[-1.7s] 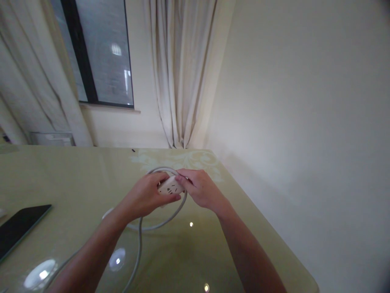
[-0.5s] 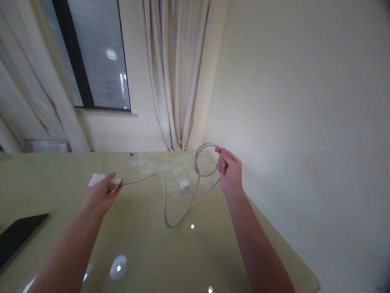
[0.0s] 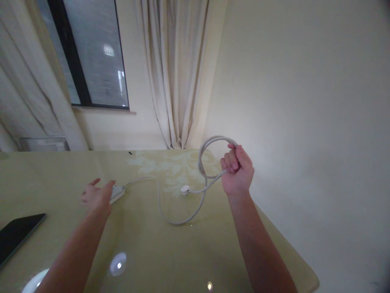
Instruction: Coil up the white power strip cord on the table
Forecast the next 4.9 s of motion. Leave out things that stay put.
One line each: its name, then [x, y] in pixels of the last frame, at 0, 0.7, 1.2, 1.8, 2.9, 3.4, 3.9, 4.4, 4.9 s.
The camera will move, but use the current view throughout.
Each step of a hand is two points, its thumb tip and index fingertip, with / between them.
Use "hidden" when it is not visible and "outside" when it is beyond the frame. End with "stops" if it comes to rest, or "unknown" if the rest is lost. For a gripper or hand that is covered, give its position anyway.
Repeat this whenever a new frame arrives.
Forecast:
white power strip with cord: [114, 195] [111, 198] [111, 198] [112, 198] [100, 203] [106, 201] [109, 199] stops
right hand: [239, 143]/[229, 146] [266, 141]/[257, 144] [235, 143]/[226, 146] [228, 146]/[216, 149] [197, 167]/[192, 163] [192, 174]/[184, 171] [186, 178]/[185, 176] [180, 180]/[176, 176] [171, 186]/[169, 179]

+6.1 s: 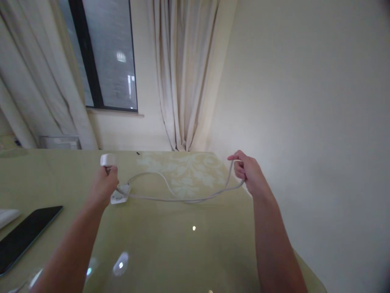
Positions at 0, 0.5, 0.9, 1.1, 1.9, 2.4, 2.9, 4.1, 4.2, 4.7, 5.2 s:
white power strip with cord: [120, 194] [124, 193] [156, 184] [167, 195] [188, 165] [166, 175] [166, 164] [86, 141] [100, 142] [84, 177] [116, 212]
left hand: [119, 166]/[116, 173] [132, 190]/[126, 186] [162, 179]/[163, 171] [175, 183]/[177, 177] [156, 165]/[156, 165] [154, 165]/[152, 161] [164, 163]/[171, 171] [102, 153]/[91, 166] unknown
right hand: [237, 150]/[231, 158] [229, 166]/[233, 161] [172, 184]/[182, 161] [183, 175]/[189, 156] [160, 192]/[161, 198] [149, 205]/[153, 210] [161, 200]/[159, 193] [252, 208]/[251, 207] [253, 208]/[251, 208] [227, 185]/[228, 187] [212, 188]/[213, 179]

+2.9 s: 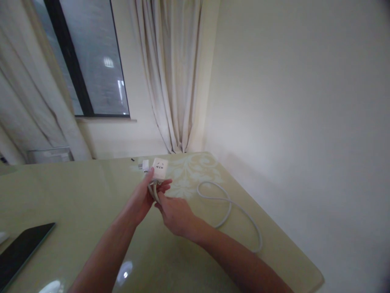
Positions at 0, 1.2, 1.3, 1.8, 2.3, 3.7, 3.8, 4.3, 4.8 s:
white power strip with cord: [160, 169] [72, 154] [90, 153] [73, 191] [112, 224] [193, 236] [193, 235] [187, 219] [190, 215]
left hand: [157, 168]/[165, 176] [91, 165]/[79, 179] unknown
right hand: [158, 206]/[156, 199] [249, 204]/[248, 203] [250, 204]/[248, 204] [223, 183]/[225, 185] [209, 188]/[210, 179] [200, 204]/[197, 198] [189, 230]/[185, 215] [189, 233]/[185, 218] [194, 220]/[190, 201]

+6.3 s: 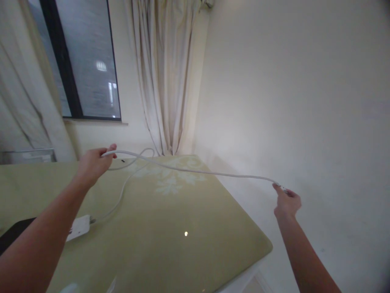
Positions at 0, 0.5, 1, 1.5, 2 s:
white power strip with cord: [76, 228] hidden hidden hidden [97, 235]

